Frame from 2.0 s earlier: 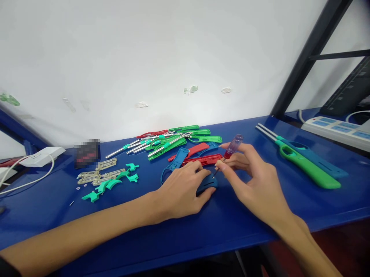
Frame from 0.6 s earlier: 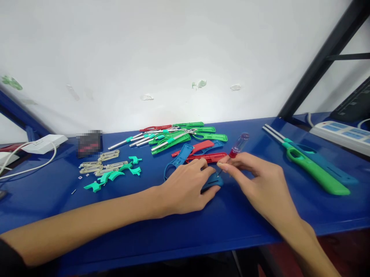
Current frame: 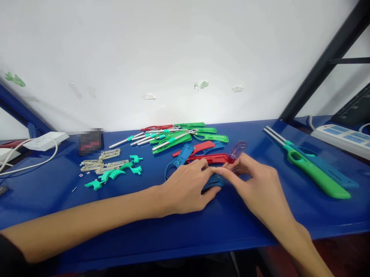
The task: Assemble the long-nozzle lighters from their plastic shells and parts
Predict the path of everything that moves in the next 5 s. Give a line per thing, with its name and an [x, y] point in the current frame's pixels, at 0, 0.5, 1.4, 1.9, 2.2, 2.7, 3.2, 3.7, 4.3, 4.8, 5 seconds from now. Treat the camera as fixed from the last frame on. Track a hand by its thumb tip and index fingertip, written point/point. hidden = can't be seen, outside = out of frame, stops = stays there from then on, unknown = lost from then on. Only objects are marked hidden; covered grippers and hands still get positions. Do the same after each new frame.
purple-handled screwdriver: [231, 158] [232, 162] [225, 160] [231, 159] [229, 158] [228, 155] [230, 155] [231, 156] [232, 156] [238, 152] [231, 157]
left hand: [219, 189]/[213, 178] [220, 183]/[220, 180] [221, 173]/[223, 179] [220, 173]/[224, 177] stops
right hand: [215, 167]/[228, 174] [215, 167]/[223, 167] [230, 155]/[218, 153] [240, 142]/[221, 137] [227, 145]/[222, 148] [232, 142]/[223, 141] [240, 143]/[223, 139] [241, 143]/[223, 137] [234, 146]/[226, 136] [224, 148]/[237, 142] [235, 145]/[219, 135]

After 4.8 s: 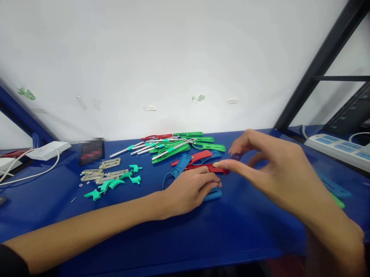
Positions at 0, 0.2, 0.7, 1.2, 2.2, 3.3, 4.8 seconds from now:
purple-handled screwdriver: [231, 163] [225, 168] [225, 166] [223, 169] [223, 169] [228, 172] [220, 174]
right hand: [218, 159]/[230, 154] [228, 157]/[213, 148] [213, 154]/[237, 160] [223, 160]/[219, 159] [229, 160]/[215, 158] [222, 156]/[221, 156] [218, 161]/[216, 160]

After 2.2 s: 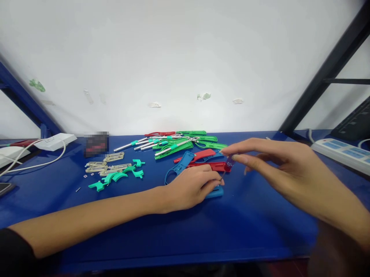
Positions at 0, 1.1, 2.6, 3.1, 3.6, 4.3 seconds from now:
purple-handled screwdriver: [228, 166] [232, 169] [224, 171] [238, 166] hidden hidden
left hand: [218, 183]/[222, 187] [218, 184]/[222, 187] [218, 184]/[222, 189] [216, 183]/[222, 183] [213, 183]/[220, 183] [210, 169]/[211, 173]
right hand: [234, 157]/[220, 155] [227, 153]/[225, 154] [223, 158]/[221, 157] [240, 156]/[241, 150] unknown

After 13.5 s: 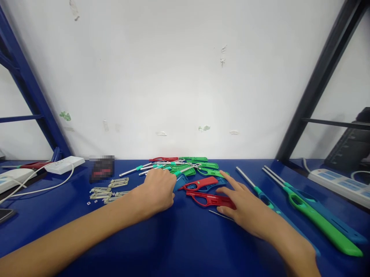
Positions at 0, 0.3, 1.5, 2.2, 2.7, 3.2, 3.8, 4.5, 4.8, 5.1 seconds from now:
purple-handled screwdriver: [223, 216] [223, 216] [223, 216] [223, 216] [240, 224] [240, 201] [216, 193] stops
red lighter shell half: [214, 200] [214, 200] [219, 181] [215, 192] [214, 230] [215, 231] [209, 230] stops
blue lighter shell half: [179, 183] [180, 186] [187, 193] [180, 198] [174, 204] stops
left hand: [173, 194]/[170, 192] [172, 197]/[168, 192] [182, 205]/[176, 197] [203, 194]/[202, 186] [200, 237]/[190, 238] [205, 243]/[195, 237] [150, 163]/[149, 165] [145, 176]/[145, 168] [145, 169]/[144, 163] [140, 156]/[139, 153]
right hand: [222, 207]/[216, 194] [227, 206]/[221, 202] [226, 182]/[232, 185] [212, 185]/[216, 195] [244, 222]/[239, 211] [236, 196]/[235, 190] [229, 191]/[231, 191] [224, 188]/[227, 184] [223, 188]/[225, 182] [221, 188]/[223, 184]

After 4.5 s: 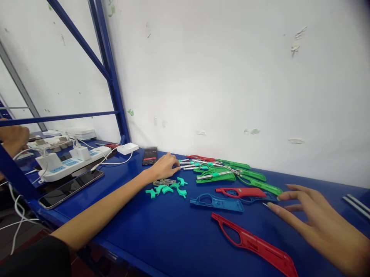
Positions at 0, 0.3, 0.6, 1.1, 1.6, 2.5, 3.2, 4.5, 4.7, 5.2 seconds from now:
metal nozzle with teal collar: [195, 162] [195, 161] [194, 159] [191, 146] [211, 163] [234, 192] [236, 190] [220, 213] [219, 212] [215, 208]
left hand: [183, 168]/[183, 162] [184, 162]/[183, 156] [182, 150]/[181, 147] [172, 139]/[172, 138] [188, 151]/[185, 156] [207, 168]/[196, 174] [207, 172]/[201, 176] [223, 218]/[221, 217] [221, 217]/[219, 218] [214, 211]/[217, 212]
right hand: [275, 204]/[278, 200] [274, 202]/[276, 198] [273, 202]/[274, 199] [273, 203]/[273, 200] [268, 193]/[257, 180] [254, 202]/[263, 227] [257, 200]/[254, 211] [240, 212]/[243, 229] [241, 213]/[247, 232] [243, 214]/[248, 231]

